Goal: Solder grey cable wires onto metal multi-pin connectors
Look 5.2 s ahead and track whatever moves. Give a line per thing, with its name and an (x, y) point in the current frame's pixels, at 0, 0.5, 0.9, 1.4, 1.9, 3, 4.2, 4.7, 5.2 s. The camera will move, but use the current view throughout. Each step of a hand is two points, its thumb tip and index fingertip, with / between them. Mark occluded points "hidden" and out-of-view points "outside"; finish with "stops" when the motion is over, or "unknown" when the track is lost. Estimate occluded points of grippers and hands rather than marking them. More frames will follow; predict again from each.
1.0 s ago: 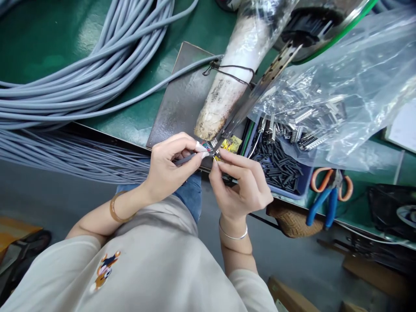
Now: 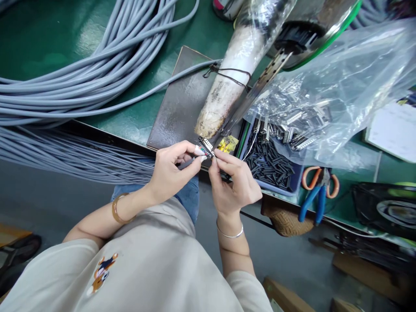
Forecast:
grey cable with exposed coloured wires: (190, 70) (190, 70) (190, 70) (190, 70) (190, 70) (184, 73) (191, 215) (210, 200) (190, 164)
left hand: (204, 160)/(201, 158) (206, 154)/(200, 156) (209, 157)/(200, 159) (206, 156)/(199, 157) (206, 155)/(202, 157) (168, 114)/(165, 112) (145, 230)/(160, 206) (202, 202)/(204, 204) (193, 170)/(192, 172)

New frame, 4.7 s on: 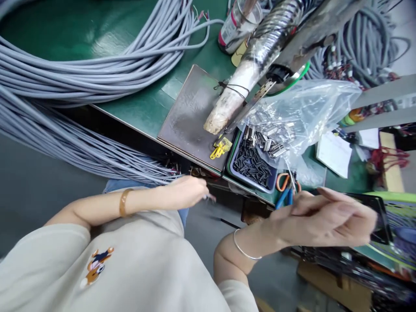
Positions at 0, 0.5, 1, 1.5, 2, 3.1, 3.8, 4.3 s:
grey cable with exposed coloured wires: (205, 195) (198, 155) (202, 162) (201, 160) (199, 162) (205, 155) (205, 164) (205, 159)
left hand: (200, 195)/(200, 198) (201, 160)/(198, 163) (203, 167)/(203, 167) (206, 165)/(203, 163) (203, 168)/(201, 166) (208, 159)/(198, 158) (212, 171)/(203, 168) (209, 168)/(200, 163)
right hand: (342, 206)/(321, 191) (218, 161)/(213, 160) (210, 163)/(207, 165) (208, 167)/(207, 167) (211, 164)/(211, 166) (225, 160)/(222, 161) (211, 161)/(208, 162) (217, 165)/(217, 159)

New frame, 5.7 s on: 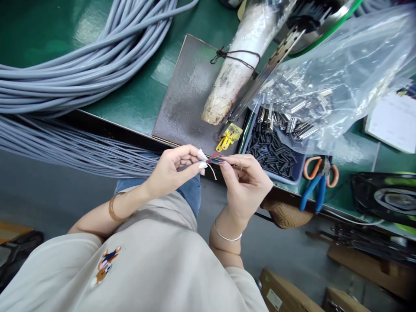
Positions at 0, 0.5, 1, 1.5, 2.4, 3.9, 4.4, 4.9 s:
grey cable with exposed coloured wires: (205, 160) (202, 163) (202, 165) (203, 164) (202, 170) (199, 162) (194, 166) (193, 155)
left hand: (210, 166)/(203, 162) (208, 164)/(203, 169) (207, 166)/(201, 171) (207, 168)/(201, 172) (208, 172)/(201, 176) (214, 172)/(196, 169) (207, 174)/(198, 170) (205, 163)/(191, 160)
right hand: (221, 160)/(220, 161) (218, 166)/(218, 166) (214, 160)/(210, 162) (209, 162)/(209, 162) (211, 165)/(207, 167) (217, 169)/(209, 170) (207, 168)/(206, 178) (288, 174)/(320, 165)

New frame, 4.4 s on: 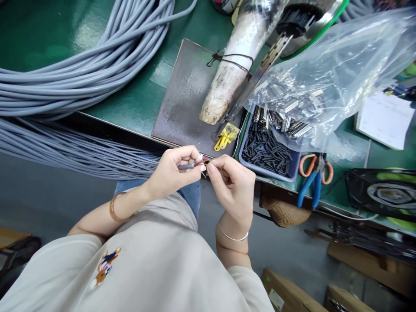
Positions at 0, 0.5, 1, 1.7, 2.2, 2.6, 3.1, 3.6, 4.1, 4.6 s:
grey cable with exposed coloured wires: (194, 165) (193, 154) (217, 209) (179, 144) (179, 146) (186, 147) (203, 163) (187, 147) (192, 155) (199, 158)
metal multi-pin connector: hidden hidden hidden hidden (295, 123) (310, 149) (215, 157) (246, 161) (241, 167) (220, 159)
left hand: (207, 172)/(198, 168) (204, 161)/(191, 158) (217, 204)/(221, 216) (190, 151)/(178, 148) (189, 152)/(178, 151) (198, 155)/(187, 153) (217, 174)/(207, 168) (197, 154)/(188, 155) (202, 162)/(190, 162) (211, 163)/(204, 163)
right hand: (206, 166)/(205, 176) (284, 169)/(312, 160) (268, 167)/(272, 174) (278, 127)/(277, 126) (288, 141)/(283, 142) (314, 148)/(325, 157) (216, 158)/(224, 165) (253, 156)/(258, 164) (260, 155)/(264, 163) (248, 159)/(250, 158)

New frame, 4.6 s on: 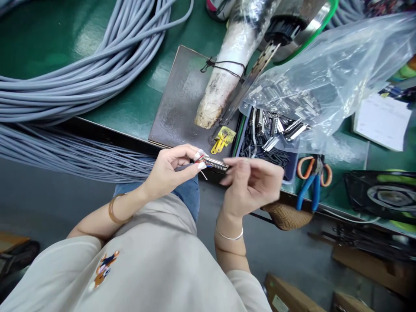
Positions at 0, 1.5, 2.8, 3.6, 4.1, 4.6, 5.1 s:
grey cable with exposed coloured wires: (195, 161) (197, 154) (192, 151) stops
metal multi-pin connector: (215, 163) (215, 157) (216, 145) stops
left hand: (207, 167)/(200, 166) (214, 159)/(199, 158) (209, 149)/(201, 154) stops
right hand: (243, 162)/(244, 162) (219, 164)/(222, 167) (216, 157)/(219, 161) stops

